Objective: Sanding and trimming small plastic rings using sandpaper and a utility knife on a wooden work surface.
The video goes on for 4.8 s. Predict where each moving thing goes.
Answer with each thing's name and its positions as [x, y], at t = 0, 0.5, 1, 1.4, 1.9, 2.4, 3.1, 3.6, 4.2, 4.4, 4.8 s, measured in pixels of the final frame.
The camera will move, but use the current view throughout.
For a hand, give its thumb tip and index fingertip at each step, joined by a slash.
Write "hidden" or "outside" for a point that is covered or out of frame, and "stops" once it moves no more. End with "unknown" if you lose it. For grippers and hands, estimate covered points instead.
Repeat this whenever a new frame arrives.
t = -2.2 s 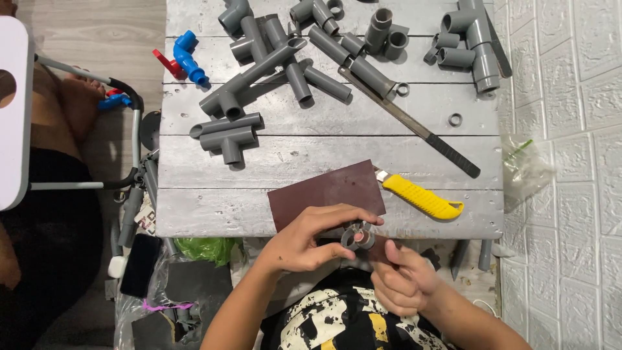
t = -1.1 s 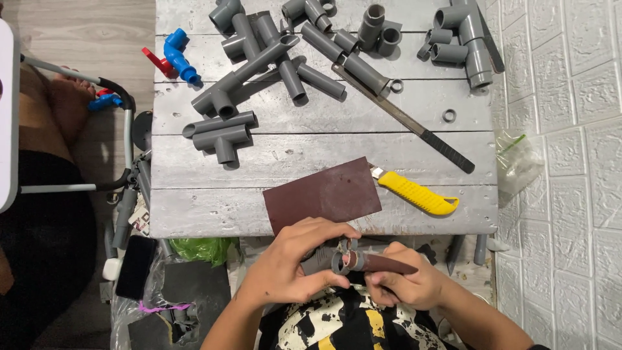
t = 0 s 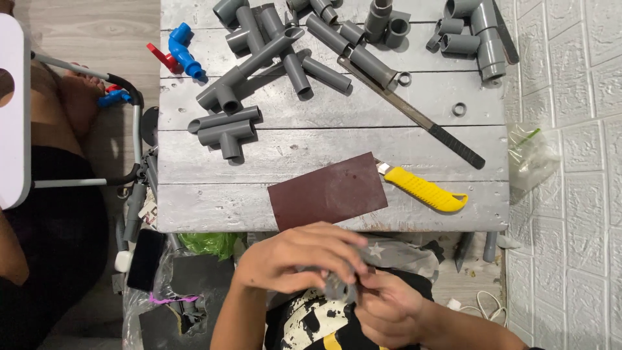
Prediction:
cluster of gray plastic rings: [340, 286] [287, 231] [317, 250] [328, 241] [343, 233] [348, 227] [352, 225] [351, 226] [348, 225] [344, 223] [344, 233]
small curled piece of sandpaper: [367, 282] [389, 246] [403, 229] [397, 231] [365, 249] [377, 238] [377, 234] [374, 237] [369, 234] [363, 230] [360, 238]
left hand: [329, 287]/[346, 282] [293, 254]/[286, 219] [317, 275]/[304, 237] [331, 265]/[300, 226] [342, 258]/[324, 219] [349, 250]/[340, 215] [351, 246]/[346, 212] [351, 249]/[356, 207] [347, 247]/[356, 214] [344, 245]/[352, 213] [340, 253]/[355, 215]
right hand: [369, 275]/[385, 300] [388, 260]/[366, 247] [401, 243]/[414, 214] [400, 248]/[397, 227] [378, 265]/[358, 248] [363, 250]/[357, 236] [360, 246]/[354, 234] [380, 256]/[375, 247] [366, 250]/[360, 237] [364, 247]/[355, 234] [357, 249]/[342, 258]

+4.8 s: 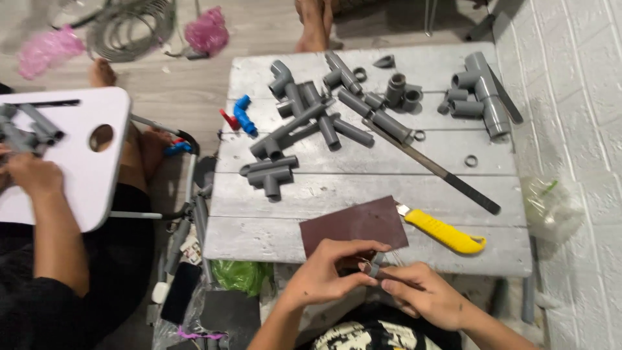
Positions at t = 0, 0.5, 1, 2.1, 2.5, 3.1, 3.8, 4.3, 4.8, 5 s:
cluster of gray plastic rings: [375, 265] [381, 269] [374, 263] [371, 282] [374, 272] [369, 271] [327, 278] [330, 269] [330, 259] [332, 259]
small curled piece of sandpaper: [391, 276] [400, 285] [390, 271] [396, 296] [389, 275] [394, 281] [395, 257] [403, 255] [408, 255] [414, 254]
left hand: [372, 283]/[385, 250] [371, 279]/[390, 241] [379, 281]/[385, 249] [366, 296]/[378, 268] [350, 287]/[366, 225] [365, 289]/[379, 251] [313, 300]/[322, 249] [313, 287]/[320, 252] [310, 272]/[318, 244] [314, 270]/[320, 244]
right hand: [388, 286]/[374, 295] [395, 287]/[365, 283] [396, 286]/[386, 269] [386, 311]/[405, 320] [386, 292]/[380, 285] [386, 286]/[374, 288] [399, 277]/[378, 261] [403, 273]/[408, 249] [415, 266]/[417, 254] [412, 268]/[421, 253]

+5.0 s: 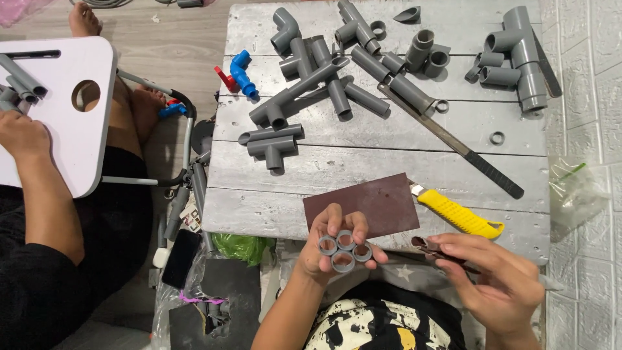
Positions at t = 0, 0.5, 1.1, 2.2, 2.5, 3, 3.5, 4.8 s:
cluster of gray plastic rings: [344, 251] [352, 246] [357, 220] [351, 212] [352, 192] [346, 185] [361, 204] [356, 208]
small curled piece of sandpaper: [435, 250] [441, 240] [408, 213] [368, 206] [372, 198] [372, 194] [374, 190] [416, 170]
left hand: [324, 264]/[330, 233] [344, 264]/[343, 227] [362, 229]/[357, 197] [355, 230]/[342, 193] [369, 210]/[352, 168] [359, 209]/[337, 163] [372, 222]/[363, 172] [340, 222]/[355, 180]
right hand: [432, 265]/[445, 250] [444, 254]/[447, 234] [424, 238]/[414, 212] [383, 241]/[360, 217] [377, 230]/[368, 193] [372, 240]/[367, 203] [378, 237]/[371, 198] [437, 197]/[426, 175]

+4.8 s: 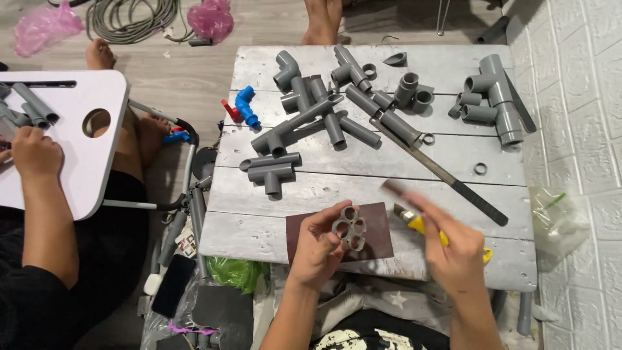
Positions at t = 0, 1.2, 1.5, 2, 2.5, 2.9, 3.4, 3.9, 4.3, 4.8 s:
cluster of gray plastic rings: [349, 228] [356, 232] [361, 230] [361, 218] [373, 226] [335, 211] [352, 228] [358, 219] [368, 216] [368, 223]
small curled piece of sandpaper: [403, 194] [454, 165] stops
left hand: [334, 241]/[349, 204] [338, 237]/[359, 208] [351, 236]/[361, 206] [372, 239]/[351, 206] [381, 248]/[370, 217] [322, 224]/[318, 192] [339, 232]/[341, 213] [352, 228]/[341, 211] [361, 229]/[358, 220] [357, 221]/[358, 216]
right hand: [424, 220]/[413, 199] [375, 250]/[369, 235] [380, 247]/[379, 236] [377, 240]/[375, 227] [385, 240]/[386, 235] [501, 281]/[488, 283] [373, 244]/[362, 207] [369, 238]/[367, 220] [379, 240]/[383, 223] [367, 250]/[379, 231]

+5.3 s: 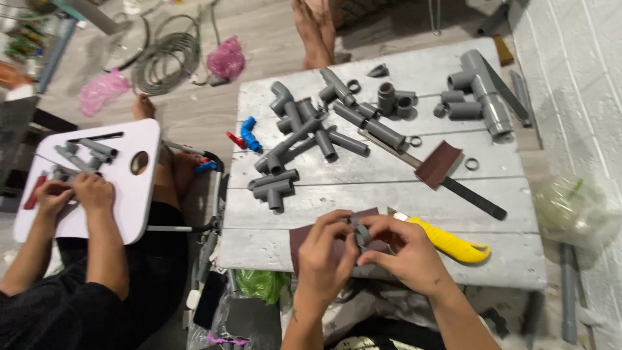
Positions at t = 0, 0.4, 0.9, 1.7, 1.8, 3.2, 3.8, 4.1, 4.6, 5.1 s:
cluster of gray plastic rings: [360, 234] [377, 227] [347, 245] [368, 231] [371, 233] [375, 240] [374, 229] [367, 225] [344, 209] [319, 268]
flat maroon sandpaper sheet: [336, 240] [336, 240] [336, 240] [335, 241] [334, 240] [337, 237] [336, 236] [337, 236] [330, 235] [311, 241]
left hand: [354, 240]/[351, 228] [267, 239]/[278, 224] [154, 297]/[125, 279] [339, 255]/[325, 223] [339, 254]/[325, 222] [341, 252]/[326, 221] [339, 251]/[325, 220] [338, 251]/[325, 221] [335, 253]/[311, 216] [327, 290]/[308, 245]
right hand: [362, 262]/[370, 245] [371, 247]/[373, 229] [344, 269]/[351, 249] [365, 244]/[354, 230] [370, 247]/[361, 234] [365, 255]/[361, 242] [362, 241]/[361, 230] [354, 238]/[354, 227] [352, 223]/[348, 208] [341, 272]/[318, 248]

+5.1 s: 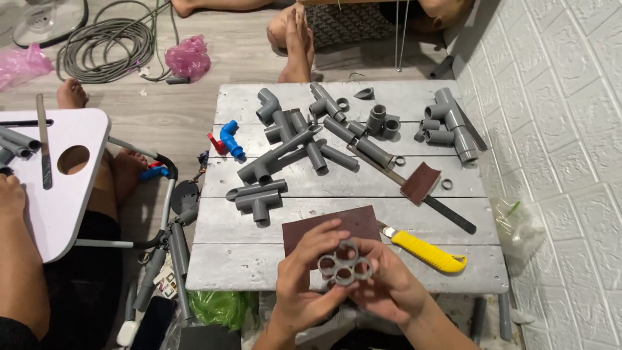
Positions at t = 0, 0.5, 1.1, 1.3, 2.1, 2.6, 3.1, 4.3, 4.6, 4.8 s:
cluster of gray plastic rings: [345, 264] [321, 252] [324, 235] [325, 236] [316, 200] [306, 153] [302, 149] stops
small curled piece of sandpaper: [421, 183] [421, 183] [421, 183] [421, 183] [417, 182] [404, 198] [329, 151] [339, 154] [334, 156] [322, 150]
left hand: [354, 286]/[340, 239] [336, 273]/[316, 231] [343, 247]/[328, 224] [338, 247]/[321, 218] [318, 220]/[316, 176] [307, 172]/[299, 130] [316, 161]/[300, 128] [307, 150]/[290, 144] [305, 148]/[288, 144] [307, 149]/[292, 152]
right hand: [369, 266]/[335, 245] [416, 210]/[417, 206] [342, 256]/[339, 247] [425, 239]/[404, 227] [422, 193]/[410, 172] [378, 209]/[400, 196] [333, 160]/[321, 137] [350, 162]/[321, 139] [350, 160]/[319, 145] [341, 157]/[321, 137]

